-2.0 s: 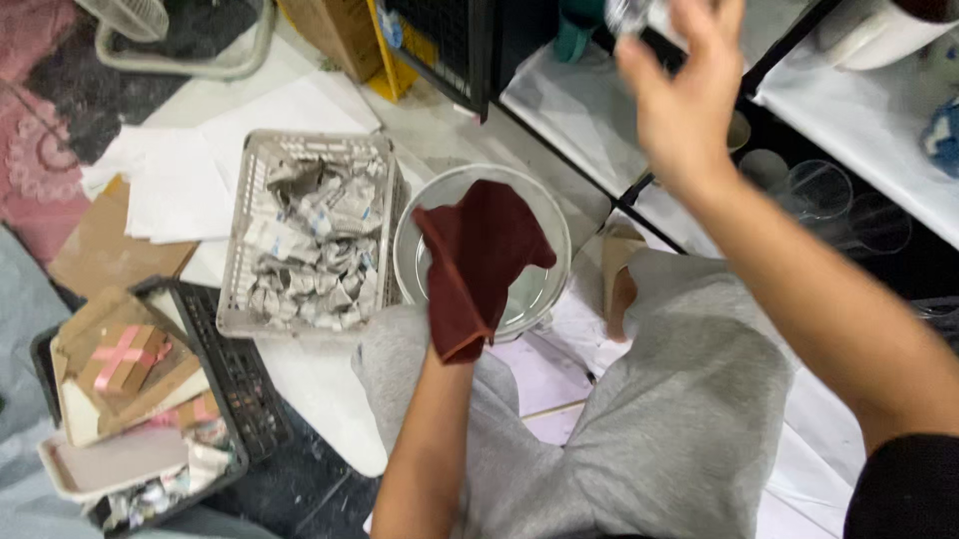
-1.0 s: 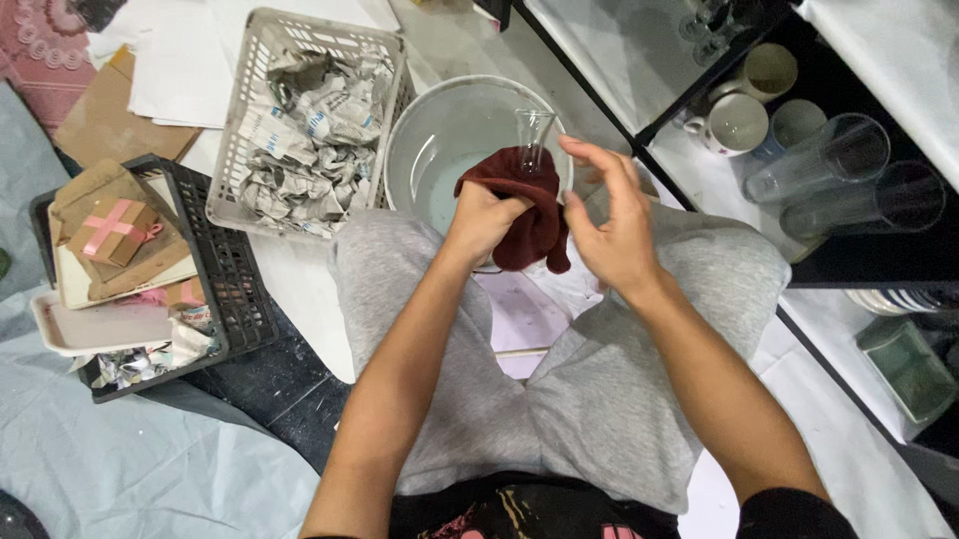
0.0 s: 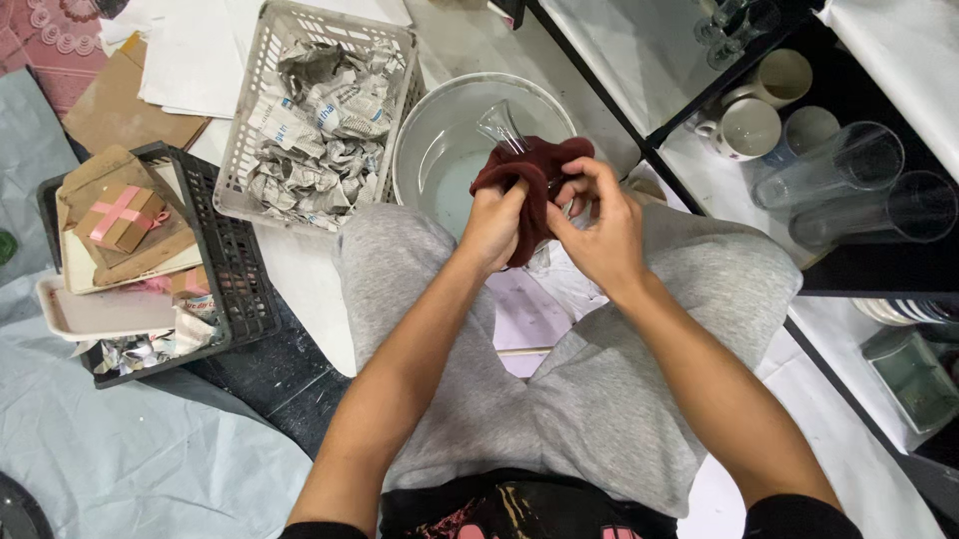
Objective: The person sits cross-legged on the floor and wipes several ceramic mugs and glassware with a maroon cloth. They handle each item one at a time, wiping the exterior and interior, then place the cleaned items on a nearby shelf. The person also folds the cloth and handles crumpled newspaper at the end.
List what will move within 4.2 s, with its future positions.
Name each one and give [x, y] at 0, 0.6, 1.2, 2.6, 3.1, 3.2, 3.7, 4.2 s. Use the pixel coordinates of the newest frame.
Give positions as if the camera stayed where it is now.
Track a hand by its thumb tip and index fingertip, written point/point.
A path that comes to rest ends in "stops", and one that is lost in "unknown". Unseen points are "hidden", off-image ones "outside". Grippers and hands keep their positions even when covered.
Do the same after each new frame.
maroon cloth: [530, 183] [533, 180] [516, 171] [526, 233] [529, 208] [537, 221] [541, 214] [538, 213]
small stemmed glass: [509, 138] [509, 150] [546, 157] [569, 207] [574, 196] [572, 200] [574, 208] [580, 207]
left hand: [528, 175]/[542, 165] [521, 169]/[540, 159] [478, 149]/[509, 135] [533, 211]/[556, 208] [529, 183]/[555, 183] [537, 185]/[563, 194] [561, 249]/[565, 196] [566, 226]/[586, 198]
right hand: [547, 207]/[567, 166] [537, 210]/[558, 176] [572, 194]/[584, 169] [603, 189]/[608, 192] [582, 195]/[604, 181] [596, 177]/[611, 179] [614, 175]/[616, 206] [623, 167]/[622, 196]

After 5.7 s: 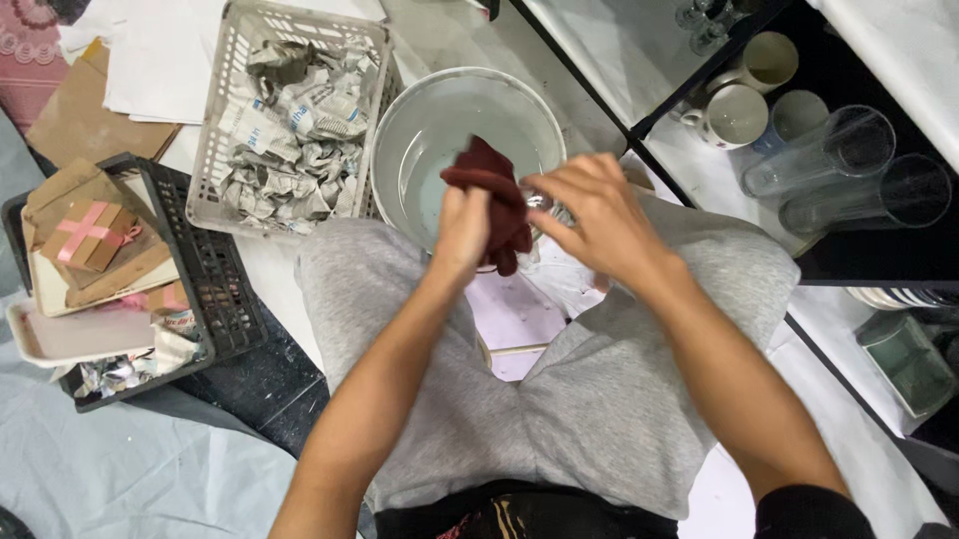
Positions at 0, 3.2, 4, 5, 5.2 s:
maroon cloth: [491, 198] [474, 152] [500, 205] [489, 156] [490, 151]
small stemmed glass: hidden hidden [508, 144] [477, 113] [460, 120]
left hand: [477, 168]/[501, 177] [413, 140]/[463, 114] [495, 165]/[514, 153] [501, 176]/[492, 132] [499, 173]/[496, 131]

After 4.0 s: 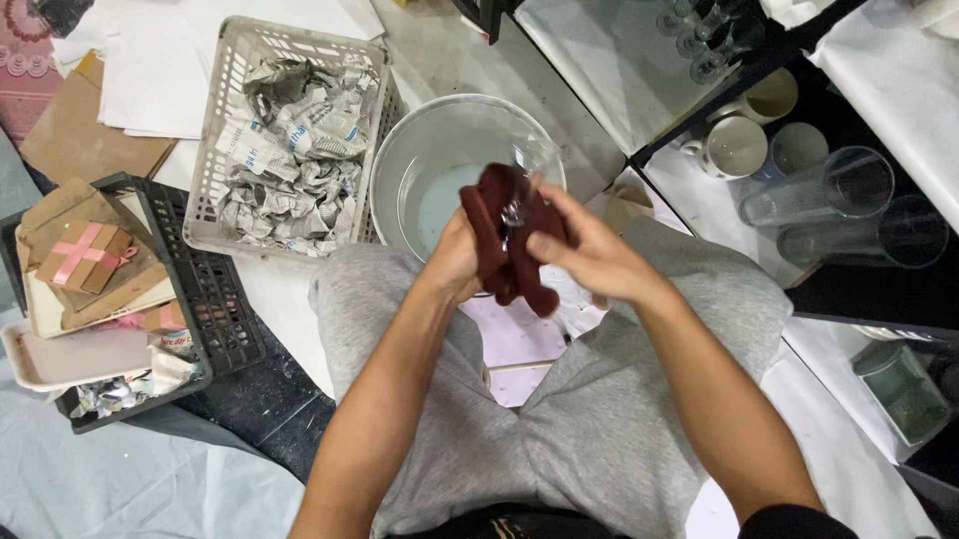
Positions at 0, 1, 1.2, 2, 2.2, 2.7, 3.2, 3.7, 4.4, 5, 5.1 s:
maroon cloth: [509, 237] [500, 189] [501, 184] [501, 194] [478, 189] [517, 251] [523, 244] [538, 249] [487, 199] [549, 241] [546, 237]
small stemmed glass: [520, 180] [491, 151] [473, 156] [522, 171] [546, 183] [559, 216] [548, 214] [563, 236] [544, 237] [610, 222] [606, 223]
left hand: [506, 199]/[524, 185] [511, 210]/[503, 165] [509, 207]/[507, 164] [477, 191]/[493, 172] [490, 200]/[496, 173] [503, 216]/[548, 211] [538, 257]/[549, 219] [545, 262]/[550, 224] [505, 199]/[500, 175] [534, 218]/[556, 203] [539, 221]/[557, 204]
right hand: [529, 242]/[526, 190] [535, 216]/[548, 189] [528, 221]/[537, 187] [554, 217]/[568, 200] [604, 195]/[604, 194] [623, 200]/[617, 206] [616, 190]/[603, 208] [588, 211]/[566, 229] [524, 254]/[521, 234] [561, 240]/[568, 203] [557, 239]/[565, 201]

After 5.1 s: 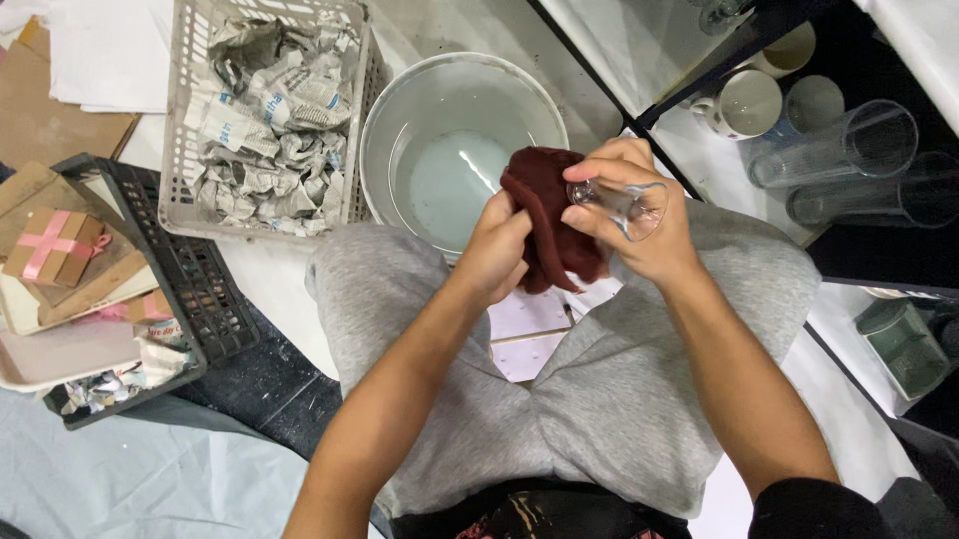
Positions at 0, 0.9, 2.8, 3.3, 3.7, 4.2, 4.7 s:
maroon cloth: [548, 216] [485, 158] [449, 183] [443, 180] [439, 165] [511, 236] [505, 211]
small stemmed glass: [617, 201] [631, 39] hidden hidden hidden hidden hidden
tall patterned drinking glass: hidden hidden hidden hidden hidden [544, 165] [502, 144]
left hand: [541, 199]/[559, 180] [441, 134]/[466, 117] [394, 154]/[438, 139] [397, 156]/[435, 141] [400, 161]/[442, 143] [488, 170]/[539, 178] [499, 197]/[516, 172]
right hand: [564, 220]/[572, 179] [614, 31]/[617, 27] unknown

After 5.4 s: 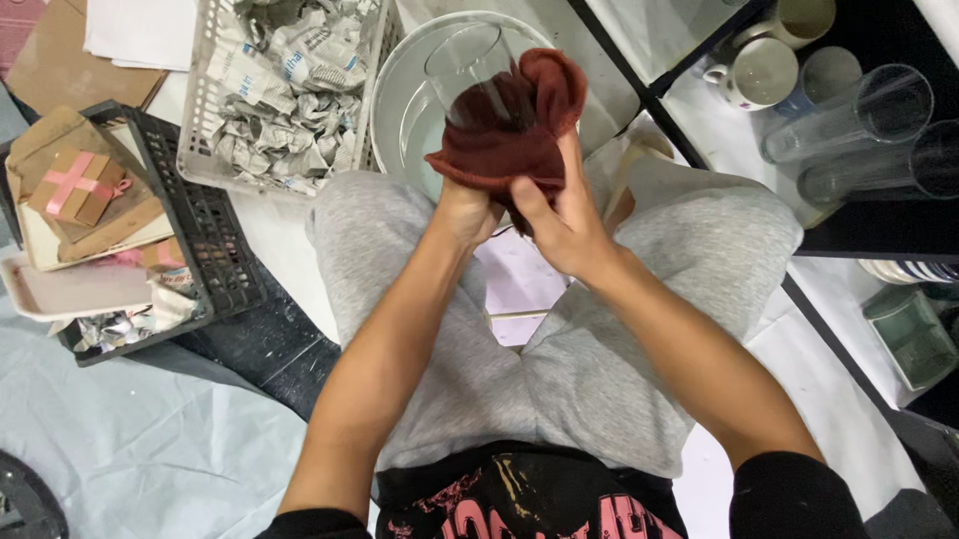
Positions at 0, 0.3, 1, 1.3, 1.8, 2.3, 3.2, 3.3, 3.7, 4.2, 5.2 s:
maroon cloth: [512, 138] [489, 135] [521, 137] [467, 135] [480, 143] [487, 144] [451, 132] [458, 140] [501, 156] [509, 164] [515, 213]
tall patterned drinking glass: [478, 84] [458, 75] [485, 88] [441, 73] [447, 96] [485, 103] [576, 126] [580, 128] [575, 155] [568, 162] [578, 189]
left hand: [494, 136]/[513, 97] [467, 136]/[518, 89] [519, 139]/[538, 98] [441, 109]/[504, 57] [449, 166]/[506, 61] [497, 139]/[523, 69] [399, 98]/[448, 77] [420, 102]/[465, 87] [498, 135]/[534, 133] [543, 179]/[539, 138] [540, 246]/[544, 222]
right hand: [508, 191]/[542, 99] [503, 198]/[510, 149] [549, 155]/[548, 106] [483, 203]/[482, 170] [532, 168]/[554, 134] [496, 183]/[530, 121] [593, 179]/[622, 102] [600, 180]/[626, 104] [595, 194]/[612, 119] [582, 207]/[605, 126] [603, 188]/[593, 169]

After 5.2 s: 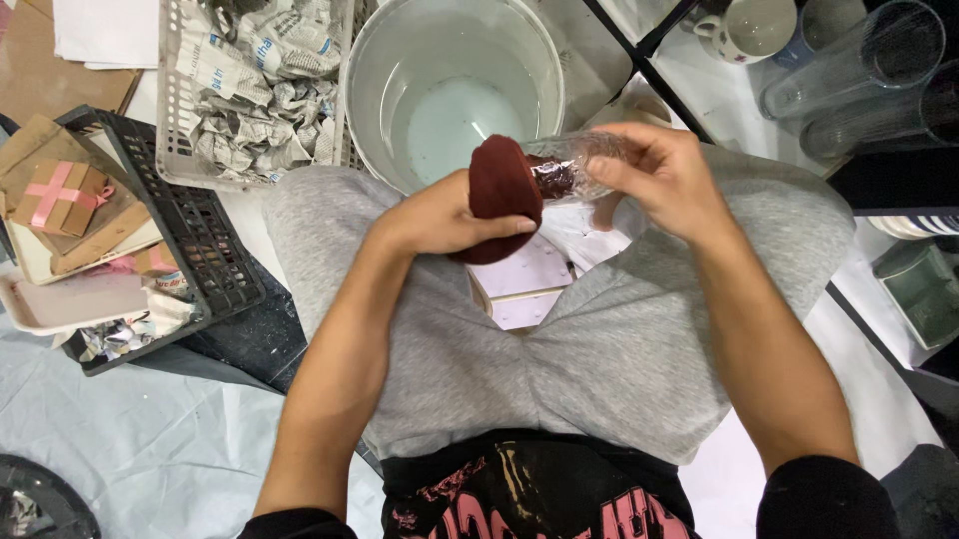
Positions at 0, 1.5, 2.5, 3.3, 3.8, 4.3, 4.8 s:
maroon cloth: [502, 198] [496, 132] [522, 175] [471, 123] [452, 110] [444, 87] [439, 53]
tall patterned drinking glass: [566, 168] [554, 136] [582, 131] [572, 138] [572, 77] outside outside
left hand: [529, 230]/[534, 205] [538, 184]/[526, 149] [537, 168]/[539, 130] [444, 66]/[490, 81] [408, 56]/[453, 56] [404, 43]/[441, 37] [448, 72]/[451, 25]
right hand: [592, 165]/[582, 145] [589, 138]/[585, 126] [588, 142]/[598, 100] [580, 149]/[598, 96] [579, 82]/[607, 52] outside outside

